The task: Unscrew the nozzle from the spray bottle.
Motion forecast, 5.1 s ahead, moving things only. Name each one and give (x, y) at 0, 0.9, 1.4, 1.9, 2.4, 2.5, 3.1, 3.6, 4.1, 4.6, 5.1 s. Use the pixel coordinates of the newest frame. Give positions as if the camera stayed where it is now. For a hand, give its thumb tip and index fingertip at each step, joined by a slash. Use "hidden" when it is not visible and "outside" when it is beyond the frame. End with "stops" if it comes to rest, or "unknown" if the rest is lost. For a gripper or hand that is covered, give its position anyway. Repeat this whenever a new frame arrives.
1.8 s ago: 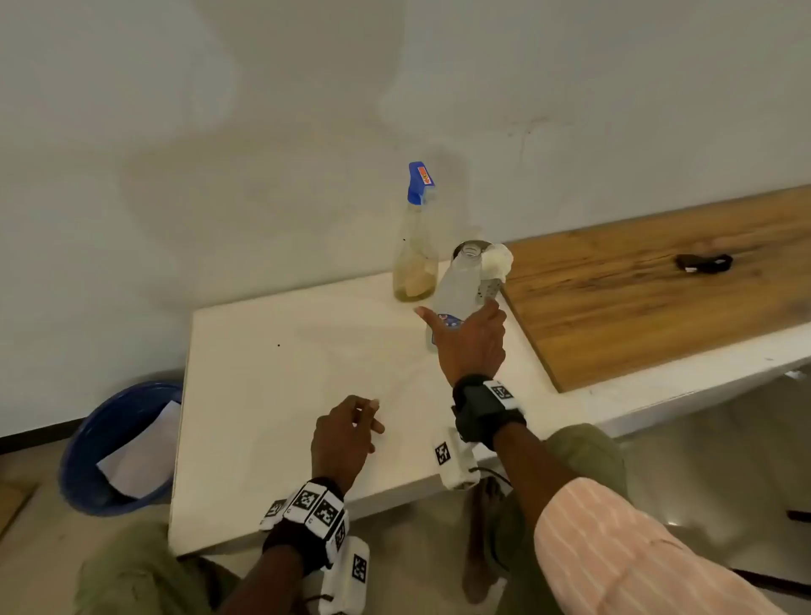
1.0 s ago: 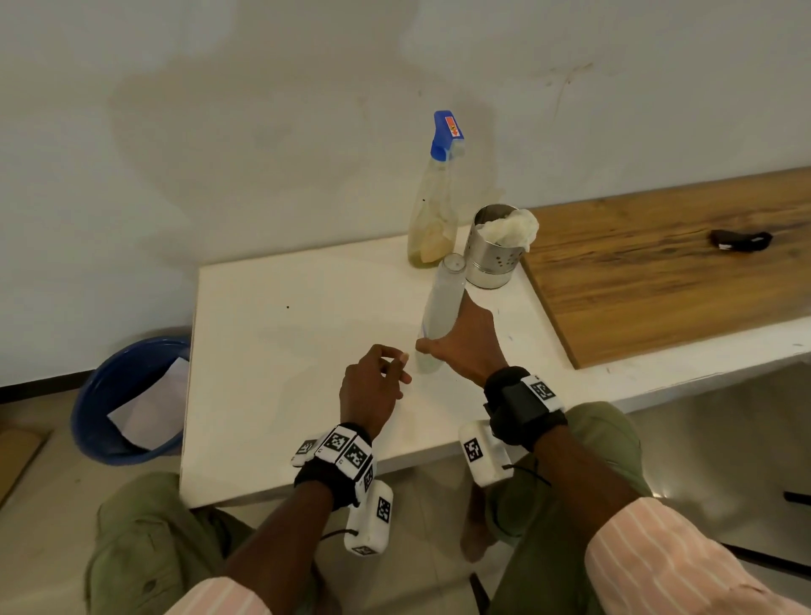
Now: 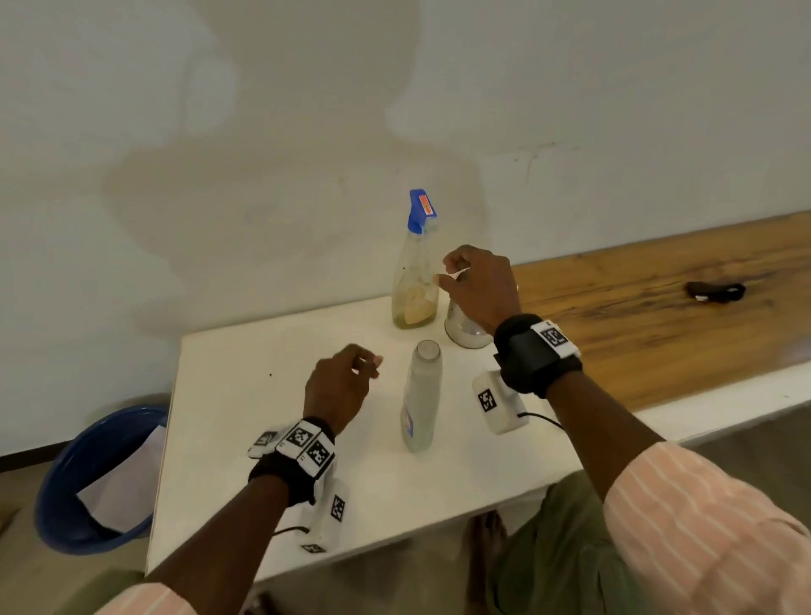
blue spray nozzle: (421, 209) (339, 246) (255, 347) (212, 370) (210, 366) (207, 368) (208, 362) (225, 347) (231, 345) (229, 350) (230, 355)
clear bottle with yellowish liquid: (414, 287) (357, 336) (265, 420) (260, 449) (266, 443) (264, 446) (259, 440) (258, 430) (264, 442) (260, 449) (276, 431)
left hand: (378, 357)/(374, 363) (360, 306)/(341, 304) (291, 416)/(252, 417) (283, 381)/(261, 401) (274, 382)/(264, 399) (284, 380)/(266, 396) (308, 386)/(283, 382) (291, 374)/(262, 368) (305, 390)/(270, 364) (301, 379)/(263, 365) (304, 380)/(269, 368)
right hand: (435, 274)/(446, 266) (434, 277)/(431, 264) (229, 378)/(276, 306) (219, 401)/(241, 349) (221, 398)/(230, 345) (222, 399)/(227, 347) (211, 395)/(236, 350) (239, 372)/(255, 328) (242, 372)/(258, 334) (234, 377)/(250, 329) (242, 379)/(254, 331)

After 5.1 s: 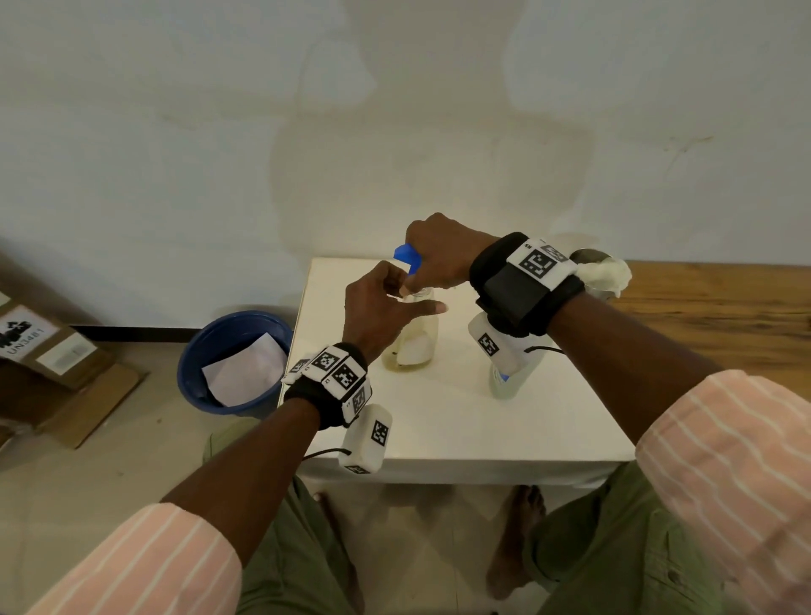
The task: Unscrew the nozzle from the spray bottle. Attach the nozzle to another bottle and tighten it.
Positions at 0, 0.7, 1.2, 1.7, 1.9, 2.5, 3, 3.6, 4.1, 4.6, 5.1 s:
blue spray nozzle: (408, 257) (414, 252) (412, 250) (411, 236) (413, 209) (457, 88) (516, 73) (615, 90) (799, 108) outside outside
clear bottle with yellowish liquid: (413, 335) (420, 333) (414, 328) (405, 329) (399, 324) (390, 317) (393, 321) (371, 305) stops
clear bottle with blue label: (512, 373) (512, 373) (512, 373) (512, 373) (512, 373) (512, 373) (512, 373) (512, 373) (536, 347) (544, 354) (545, 356)
left hand: (445, 299)/(412, 285) (431, 299)/(420, 274) (428, 295)/(415, 271) (424, 280)/(409, 268) (412, 278)/(401, 262) (394, 267)/(378, 246) (403, 262)/(367, 237) (517, 264)/(466, 219) (592, 323)/(558, 297) (600, 310)/(569, 290) (598, 306)/(570, 296)
right hand: (400, 284)/(412, 250) (402, 283)/(418, 247) (401, 276)/(414, 242) (395, 264)/(408, 234) (396, 239)/(407, 196) (426, 114)/(466, 90) (477, 105)/(528, 85) (568, 108)/(643, 99) (726, 131)/outside outside outside

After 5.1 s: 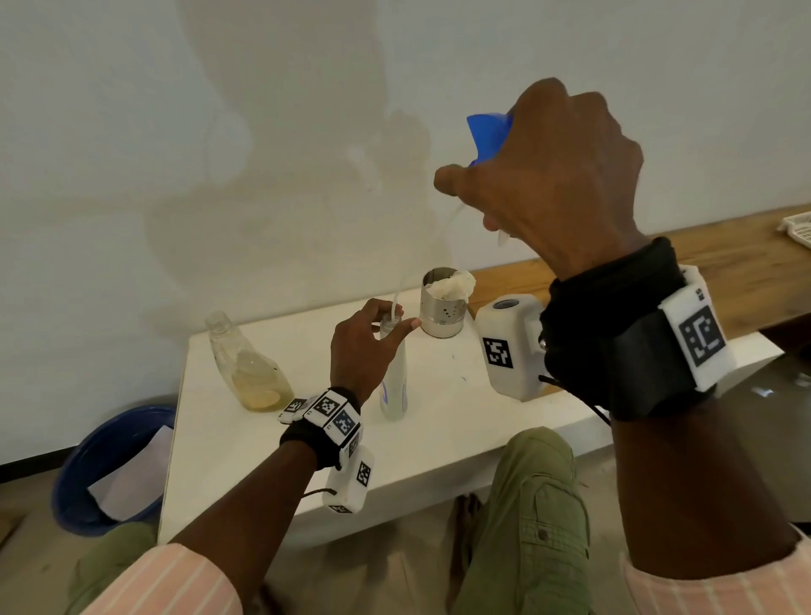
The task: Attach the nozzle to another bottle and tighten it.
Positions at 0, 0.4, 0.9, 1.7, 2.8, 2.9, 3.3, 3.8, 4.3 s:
blue spray nozzle: (490, 136) (476, 151) (406, 227) (369, 300) (366, 304) (368, 304) (369, 300) (355, 302) (348, 294)
clear bottle with blue label: (394, 373) (395, 373) (395, 372) (392, 379) (388, 374) (386, 376) (385, 374) (374, 368) (369, 365)
left hand: (418, 319)/(400, 315) (418, 317)/(400, 312) (417, 318)/(400, 315) (409, 340)/(395, 339) (413, 338)/(384, 343) (423, 349)/(392, 338) (412, 353)/(385, 333) (395, 339)/(357, 337) (381, 343)/(355, 337)
right hand: (443, 152)/(508, 129) (431, 172)/(497, 151) (380, 242)/(422, 229) (376, 311)/(370, 284) (367, 328)/(369, 295) (368, 329)/(369, 293) (356, 328)/(369, 293) (346, 331)/(358, 295) (340, 321)/(352, 288)

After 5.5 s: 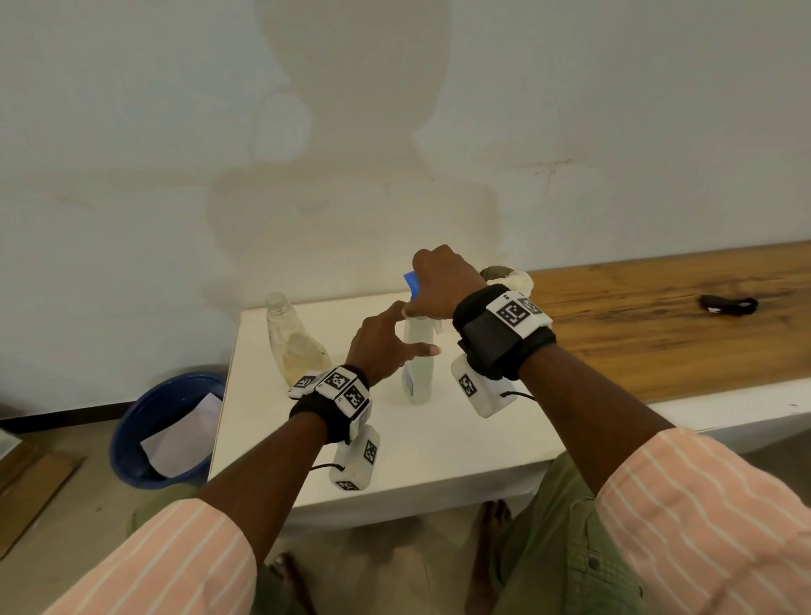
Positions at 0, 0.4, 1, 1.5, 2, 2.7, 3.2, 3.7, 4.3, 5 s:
blue spray nozzle: (412, 283) (408, 284) (409, 301) hidden hidden hidden hidden (413, 308) (419, 295) (407, 291)
right hand: (402, 309)/(418, 278) (401, 306)/(415, 280) (409, 303)/(414, 271) (390, 299)/(415, 272) (406, 301)/(412, 275) (400, 300)/(414, 272) (398, 302)/(410, 272) (382, 277)/(415, 280) (416, 312)/(406, 294) (408, 309)/(414, 280)

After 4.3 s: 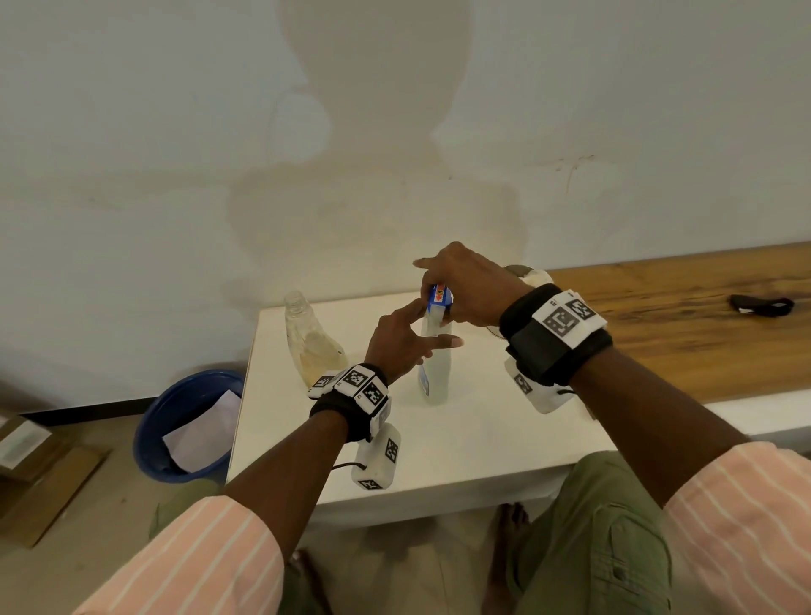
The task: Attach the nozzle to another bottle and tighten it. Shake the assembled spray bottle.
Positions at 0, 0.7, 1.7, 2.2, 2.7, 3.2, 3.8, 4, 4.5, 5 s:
blue spray nozzle: (438, 295) (426, 291) (426, 277) (438, 287) (438, 285) (444, 299) (467, 339) (484, 379) (487, 414) (501, 419)
clear bottle with blue label: (435, 361) (434, 361) (433, 362) (433, 363) (429, 369) (430, 377) (459, 445) (457, 482) (454, 514) (462, 517)
left hand: (463, 337)/(443, 312) (458, 335)/(436, 313) (448, 336)/(433, 315) (451, 360)/(432, 316) (438, 355)/(427, 320) (447, 373)/(431, 326) (482, 452)/(471, 431) (461, 495)/(468, 481) (453, 505)/(455, 501) (468, 503)/(463, 493)
right hand: (435, 313)/(425, 294) (427, 309)/(433, 279) (421, 296)/(439, 278) (410, 314)/(441, 314) (413, 290)/(431, 312) (421, 293)/(433, 321) (446, 327)/(448, 346) (473, 352)/(467, 385) (469, 386)/(471, 432) (479, 391)/(487, 436)

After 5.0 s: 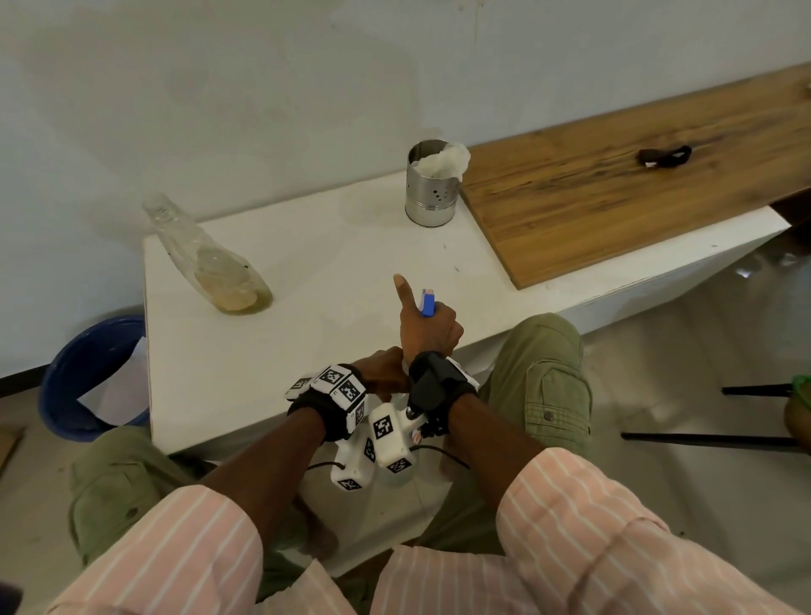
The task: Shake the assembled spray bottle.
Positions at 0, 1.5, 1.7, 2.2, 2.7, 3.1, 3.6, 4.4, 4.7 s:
blue spray nozzle: (428, 303) (358, 275) (363, 269) (444, 252) (460, 286) (369, 289) (332, 283) (434, 273) (430, 288)
clear bottle with blue label: (402, 399) (399, 426) (398, 421) (425, 409) (428, 437) (396, 452) (374, 439) (411, 438) (414, 454)
left hand: (407, 386)/(403, 379) (382, 358)/(377, 341) (392, 358)/(385, 354) (428, 342)/(422, 342) (435, 377)/(429, 377) (381, 378)/(374, 376) (352, 371)/(342, 363) (416, 362)/(409, 364) (413, 374)/(409, 375)
right hand: (402, 279)/(416, 321) (311, 266)/(344, 300) (321, 257)/(350, 283) (413, 227)/(433, 273) (432, 261)/(450, 304) (323, 273)/(352, 316) (276, 272)/(314, 306) (404, 250)/(428, 295) (403, 267)/(423, 310)

